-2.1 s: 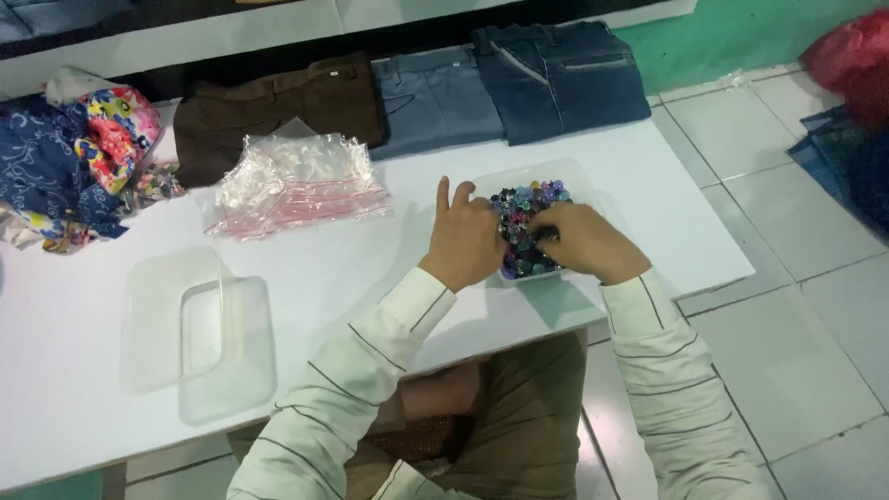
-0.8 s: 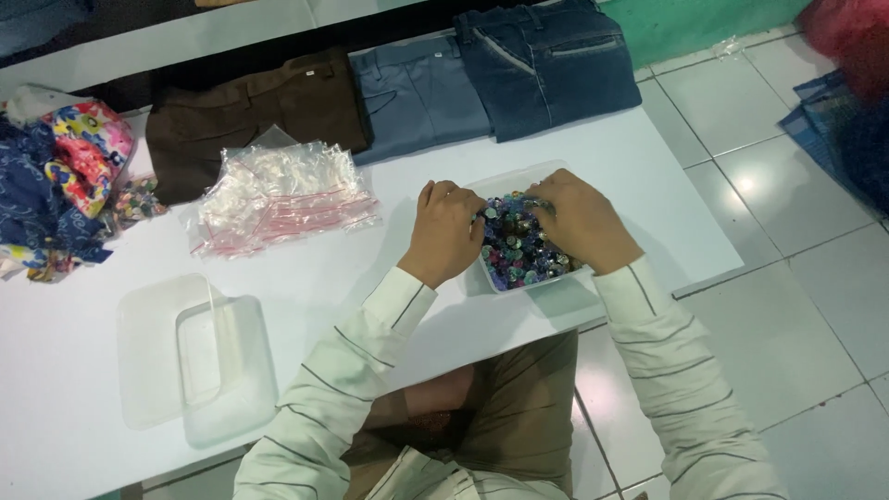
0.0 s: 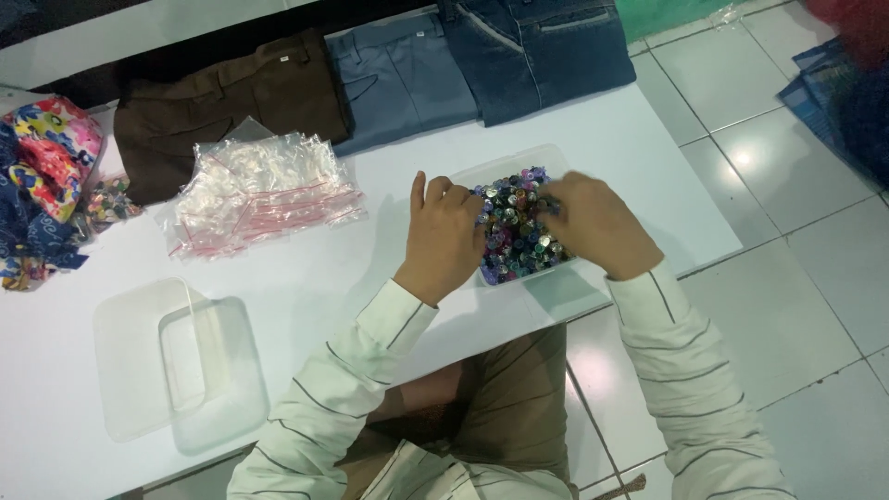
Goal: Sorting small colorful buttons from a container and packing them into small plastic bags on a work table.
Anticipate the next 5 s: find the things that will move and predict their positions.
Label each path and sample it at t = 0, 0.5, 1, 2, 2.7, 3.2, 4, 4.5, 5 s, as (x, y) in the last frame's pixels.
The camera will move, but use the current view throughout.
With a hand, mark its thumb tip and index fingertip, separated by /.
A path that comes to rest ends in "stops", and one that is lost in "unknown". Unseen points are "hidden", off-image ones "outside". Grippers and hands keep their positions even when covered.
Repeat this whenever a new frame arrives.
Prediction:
pink button: hidden hidden hidden (501, 198) (477, 209) (410, 236) (325, 264) (333, 263) (333, 263)
pink button: hidden hidden hidden hidden hidden (429, 231) (339, 260) (348, 258) (348, 258)
left hand: (474, 232)/(476, 210) (485, 249)/(482, 239) (477, 235)/(480, 218) (497, 213)/(503, 187) (465, 223)/(479, 201) (407, 244)/(413, 210) (332, 271)/(319, 243) (446, 250)/(453, 228) (500, 244)/(502, 232)
right hand: (547, 215)/(538, 194) (538, 225)/(529, 205) (532, 212)/(525, 204) (505, 196)/(493, 207) (505, 224)/(490, 215) (428, 242)/(421, 229) (341, 269)/(336, 252) (490, 248)/(509, 266) (542, 214)/(534, 201)

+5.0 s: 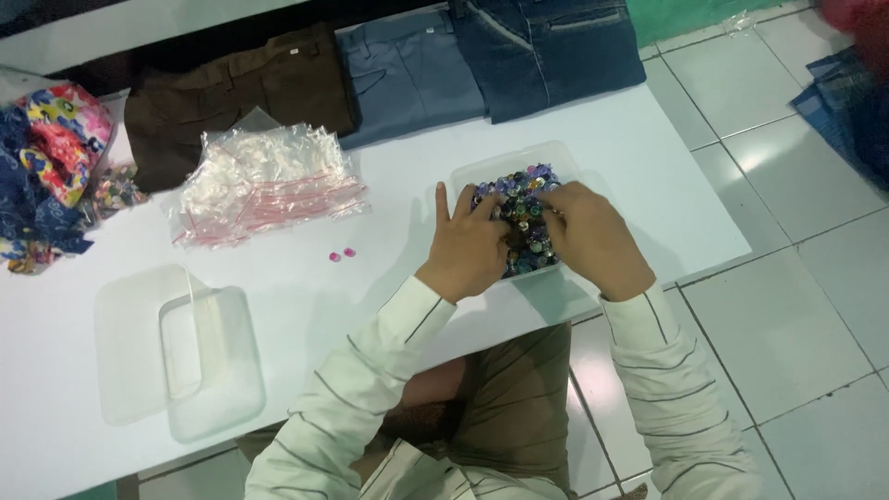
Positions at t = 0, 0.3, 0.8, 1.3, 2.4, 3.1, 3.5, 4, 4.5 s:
pink button: hidden hidden hidden (511, 199) (485, 211) stops
left hand: (502, 242)/(505, 230) (492, 243)/(494, 240) (486, 229)/(494, 220) (509, 211)/(513, 201) (476, 216)/(482, 207) stops
right hand: (545, 213)/(537, 200) (530, 210)/(524, 195) (523, 220)/(515, 207) (521, 210)/(519, 158) (505, 239)/(504, 247) (498, 230)/(495, 219) (525, 218)/(509, 198) (512, 220)/(496, 190) (508, 228)/(501, 217)

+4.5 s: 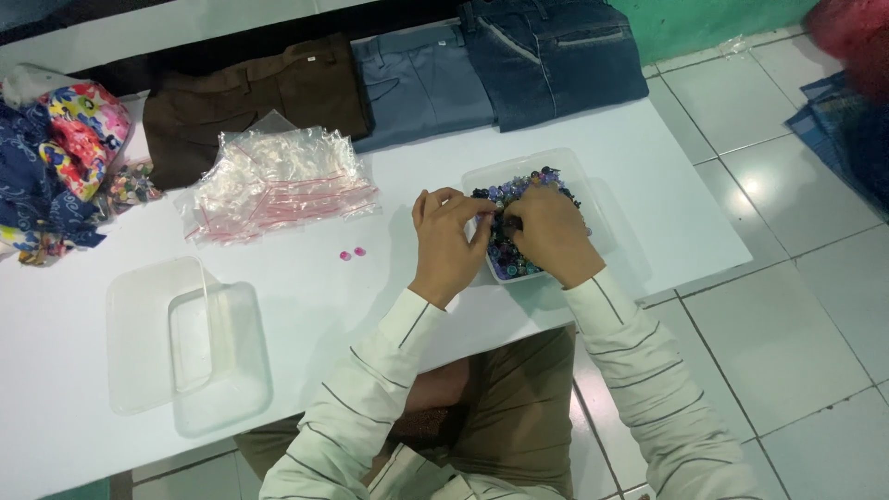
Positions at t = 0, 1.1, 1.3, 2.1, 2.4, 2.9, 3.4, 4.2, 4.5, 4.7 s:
pink button: (493, 212) (364, 257) (340, 262) (338, 263) (341, 254) stops
pink button: hidden (372, 256) (355, 252) (359, 249) (351, 248) (351, 251) stops
left hand: (488, 218)/(495, 210) (357, 261)/(360, 252) (336, 269)/(339, 260) (340, 272)/(321, 232) (341, 264)/(339, 236) (338, 266)/(337, 245) (341, 263)/(335, 245) (491, 239)/(491, 224) stops
right hand: (516, 230)/(509, 219) (376, 266)/(369, 257) (356, 268)/(352, 263) (352, 261)/(353, 240) (345, 259)/(347, 241) (341, 260)/(343, 241) (362, 282)/(359, 247) (534, 215)/(547, 211) (511, 220)/(523, 189) (524, 238)/(510, 211)

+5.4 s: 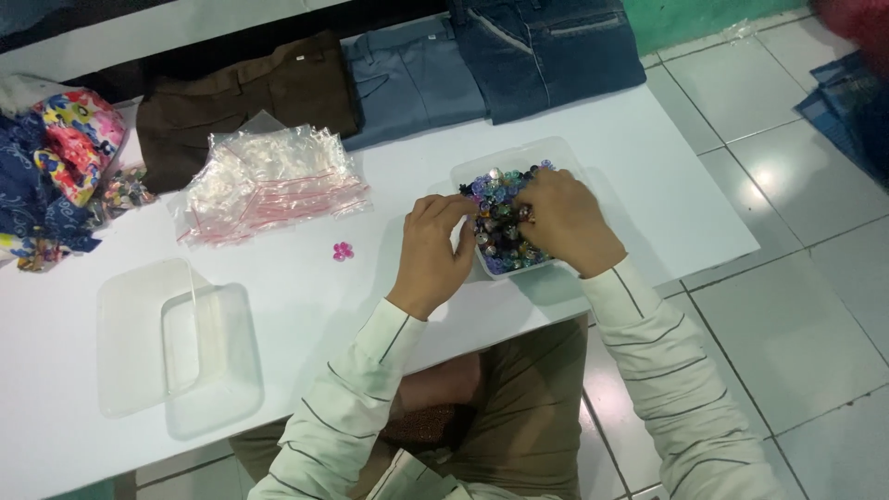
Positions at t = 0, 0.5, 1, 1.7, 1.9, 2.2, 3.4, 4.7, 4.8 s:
pink button: hidden hidden (513, 188) (498, 195) (496, 195) (445, 210) (338, 267) stops
pink button: hidden hidden hidden (517, 200) (507, 196) (456, 210) (347, 265) stops
left hand: (468, 222)/(478, 211) (465, 221)/(477, 205) (512, 197)/(512, 189) (495, 201)/(500, 195) (491, 201)/(497, 194) (442, 212)/(450, 207) (334, 276)/(334, 271) (436, 267)/(440, 257) (459, 258)/(464, 249)
right hand: (525, 226)/(523, 209) (510, 201)/(502, 197) (524, 203)/(505, 165) (525, 206)/(520, 197) (513, 203)/(505, 192) (455, 218)/(444, 208) (347, 273)/(348, 266) (488, 262)/(478, 246) (551, 226)/(541, 213)

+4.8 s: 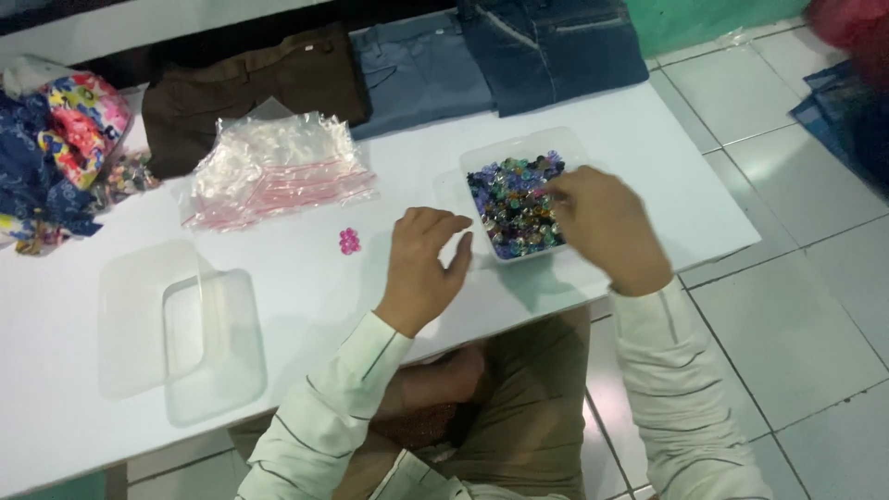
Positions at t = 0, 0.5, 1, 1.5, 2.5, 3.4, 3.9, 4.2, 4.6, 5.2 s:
left hand: (466, 236)/(471, 227) (529, 193)/(536, 188) (509, 193)/(517, 180) (488, 198)/(499, 188) (477, 199)/(492, 181) (465, 196)/(480, 160) (473, 194)/(487, 170) (474, 192)/(486, 173) (474, 193)/(486, 173) (494, 188)/(495, 174)
right hand: (556, 206)/(545, 194) (589, 200)/(580, 190) (568, 168)/(567, 168) (547, 180)/(541, 175) (550, 161)/(545, 148) (520, 177)/(506, 161) (515, 194)/(503, 174) (533, 210)/(523, 200) (519, 190)/(512, 184) (497, 176)/(494, 171)

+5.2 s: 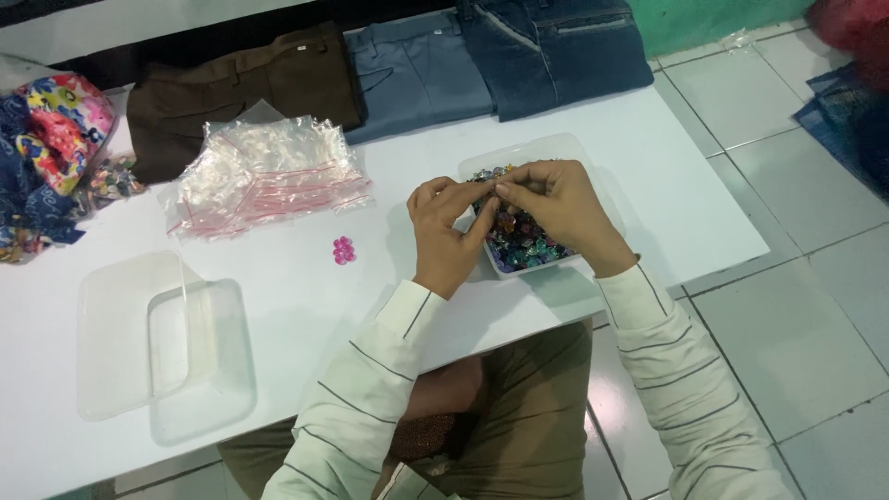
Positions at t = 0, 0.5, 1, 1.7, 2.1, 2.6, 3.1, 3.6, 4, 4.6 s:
pink button: (497, 187) (493, 200) (448, 226) (338, 269) stops
pink button: hidden hidden (453, 224) (342, 265) stops
left hand: (494, 201)/(496, 186) (493, 204)/(495, 194) (442, 238)/(443, 227) (332, 284)/(334, 275) (330, 279)/(327, 271) (331, 279)/(326, 271) (329, 280)/(321, 262) (326, 280)/(321, 257) (293, 242)/(282, 224) (252, 197)/(250, 195)
right hand: (497, 189)/(495, 183) (523, 224)/(519, 214) (443, 232)/(447, 220) (341, 272)/(337, 262) (338, 273)/(332, 265) (342, 270)/(337, 258) (348, 261)/(341, 246) (353, 255)/(343, 240) (343, 241)/(336, 226) (339, 199)/(332, 190)

